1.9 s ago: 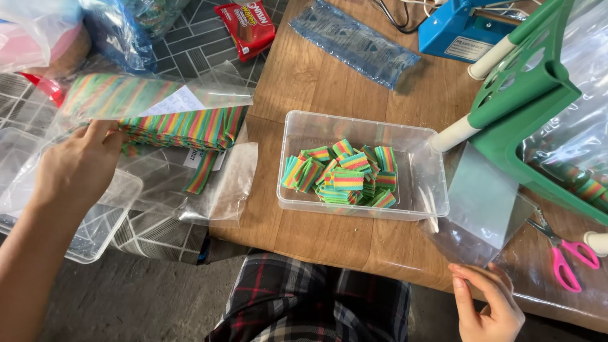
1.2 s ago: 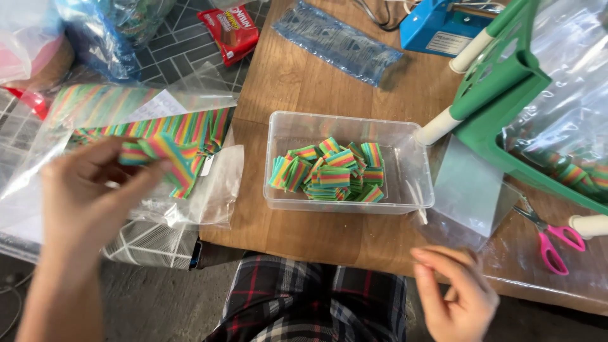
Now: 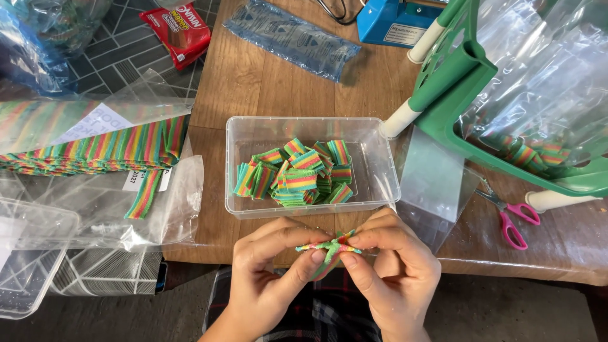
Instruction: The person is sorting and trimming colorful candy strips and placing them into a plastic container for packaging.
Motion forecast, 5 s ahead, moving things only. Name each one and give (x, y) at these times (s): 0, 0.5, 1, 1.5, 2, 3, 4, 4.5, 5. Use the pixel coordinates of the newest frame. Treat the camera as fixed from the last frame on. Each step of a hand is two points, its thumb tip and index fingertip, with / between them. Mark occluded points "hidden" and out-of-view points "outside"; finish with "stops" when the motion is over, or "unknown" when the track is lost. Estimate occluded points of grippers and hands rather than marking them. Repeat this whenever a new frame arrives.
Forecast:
stack of rainbow candy strips: (329, 249) (328, 255) (343, 298) (356, 271) (350, 270) (354, 283) (323, 280) (303, 273) (327, 272)
rainbow candy strip: (144, 194) (144, 194) (144, 194) (144, 194) (144, 194) (144, 194) (141, 186) (297, 250) hidden
left hand: (322, 252)/(330, 242) (322, 258)/(330, 250) (327, 254)/(328, 236) (339, 267)/(346, 262) (353, 297)/(343, 268) (125, 215)/(139, 189) (140, 182)/(142, 182) (285, 253)/(286, 256) (306, 266)/(317, 264)
right hand: (345, 252)/(353, 246) (344, 254)/(350, 229) (353, 293)/(360, 285) (362, 276)/(370, 264) (360, 274)/(369, 260) (367, 293)/(371, 275) (328, 287)/(332, 269) (300, 281)/(309, 262) (330, 278)/(337, 264)

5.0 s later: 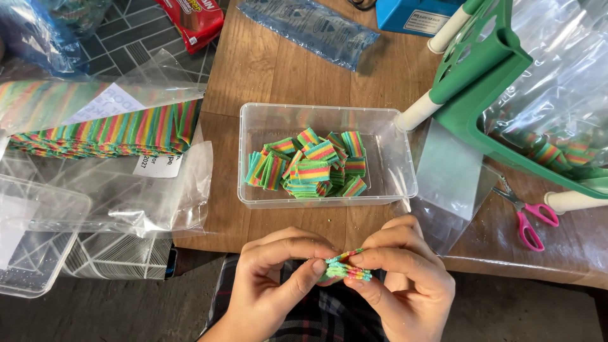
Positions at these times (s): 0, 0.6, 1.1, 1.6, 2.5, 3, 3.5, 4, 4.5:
stack of rainbow candy strips: (346, 269) (350, 269) (353, 271) (372, 279) (366, 278) (349, 271) (345, 270) (351, 271) (352, 282)
rainbow candy strip: hidden hidden hidden hidden hidden (156, 141) (339, 244) (354, 257) hidden
left hand: (325, 262)/(336, 260) (329, 268)/(341, 264) (321, 296)/(325, 238) (176, 140)/(189, 127) (157, 114)/(154, 110) (146, 134)/(131, 127) (327, 249)/(330, 242) (329, 265)/(342, 257) (349, 295)/(348, 268)
right hand: (348, 275)/(355, 261) (352, 277)/(360, 261) (362, 284)/(363, 266) (383, 295)/(390, 268) (373, 290)/(380, 269) (354, 282)/(358, 265) (344, 281)/(352, 254) (345, 281)/(365, 260) (359, 282)/(373, 252)

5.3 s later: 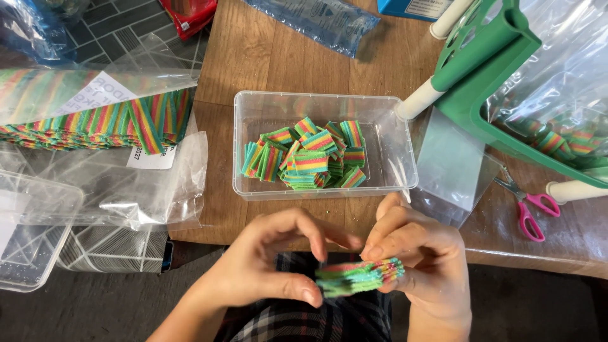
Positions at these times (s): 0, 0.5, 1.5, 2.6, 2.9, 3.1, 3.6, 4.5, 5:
pink-handled scissors: (525, 201) (525, 201) (525, 201) (421, 188) (413, 187) (416, 185) (412, 184) (459, 176) (524, 211)
stack of rainbow candy strips: (359, 277) (375, 276) (310, 139) (353, 158) (357, 161) (360, 162) (360, 161) (343, 113) hidden
left hand: (319, 301)/(317, 261) (353, 309)/(335, 276) (312, 165)/(313, 133) (346, 191)/(374, 137) (347, 194)/(380, 144) (349, 194)/(383, 148) (351, 198)/(385, 151) (324, 165)/(346, 154) (133, 101)/(137, 72)
right hand: (382, 285)/(375, 258) (400, 286)/(390, 257) (545, 243)/(559, 223) (414, 237)/(407, 186) (397, 233)/(393, 197) (398, 233)/(395, 195) (401, 232)/(421, 194) (448, 232)/(450, 160) (520, 239)/(546, 207)

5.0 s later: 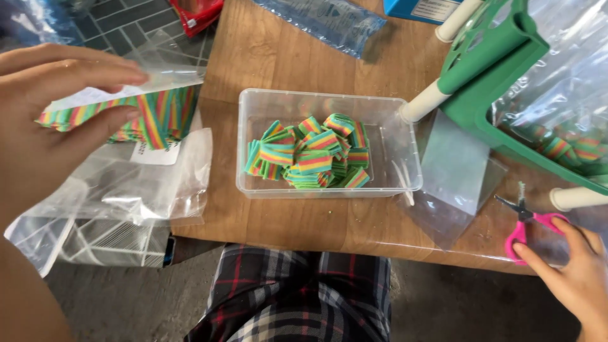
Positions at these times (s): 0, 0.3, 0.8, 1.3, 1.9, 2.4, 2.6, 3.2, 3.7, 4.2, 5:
rainbow candy strip: (153, 122) (153, 122) (156, 131) (194, 155) (330, 280) (346, 276) (349, 274) (348, 278) (347, 280) (344, 284) (351, 281)
left hand: (138, 102)/(142, 74) (121, 137)/(136, 126) (153, 136)/(150, 138) (182, 149)/(175, 109) (138, 156)/(136, 129) (140, 139)/(147, 105) (136, 135)/(143, 104) (135, 140)/(147, 103) (148, 130)/(157, 97) (157, 127)/(160, 100) (140, 80)/(137, 72)
right hand: (523, 248)/(549, 217) (535, 230)/(545, 215) (498, 237)/(499, 228) (383, 248)/(383, 227) (346, 276)/(348, 273) (363, 272)/(365, 271) (366, 273)/(367, 273) (364, 276)/(366, 276) (365, 278)/(366, 278) (361, 281)/(362, 281) (367, 280)/(368, 281)

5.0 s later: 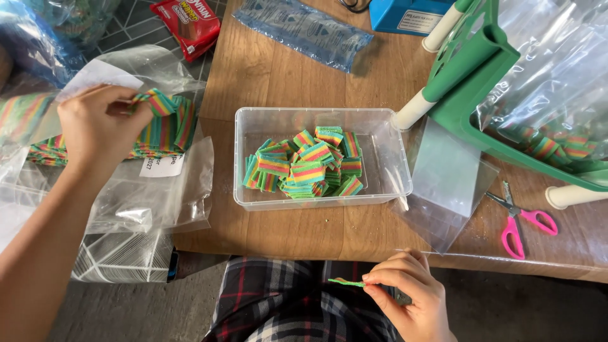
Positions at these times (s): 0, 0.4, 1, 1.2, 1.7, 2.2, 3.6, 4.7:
rainbow candy strip: (348, 282) (345, 282) (348, 256) (367, 209) hidden hidden hidden hidden
bunch of rainbow candy strips: (156, 103) (135, 75) (308, 174) (336, 199) (347, 219) (349, 221) (362, 239) (376, 238)
left hand: (144, 102)/(141, 95) (111, 67)/(116, 62) (305, 175)/(304, 177) (334, 206)/(327, 197) (344, 224)/(338, 217) (344, 231)/(344, 221) (353, 243)/(360, 227) (361, 250)/(370, 228)
right hand: (365, 282)/(366, 282) (361, 283)/(360, 282) (372, 249)/(371, 249) (361, 205)/(364, 197) (361, 220)/(373, 212) (367, 220)/(379, 218) (369, 248)/(380, 246) (381, 236)/(398, 229)

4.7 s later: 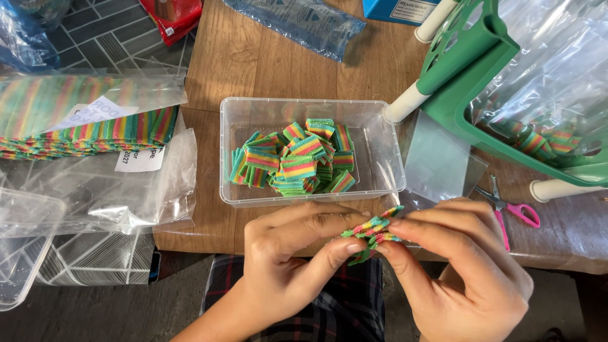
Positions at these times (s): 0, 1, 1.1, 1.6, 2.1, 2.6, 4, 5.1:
bunch of rainbow candy strips: (372, 233) (323, 181) (334, 190) (359, 194) (372, 200) (373, 219) (394, 242) (393, 250)
left hand: (357, 245)/(366, 222) (309, 180)/(312, 178) (319, 186)/(323, 190) (346, 192)/(355, 186) (360, 197)/(359, 191) (367, 214)/(373, 209) (377, 238)/(379, 236) (385, 251)/(388, 239)
right hand: (378, 230)/(395, 223) (408, 319)/(417, 313) (379, 259)/(389, 260) (378, 208)/(383, 200) (385, 211)/(398, 211) (387, 216)/(397, 214) (403, 242)/(420, 233) (406, 250)/(415, 242)

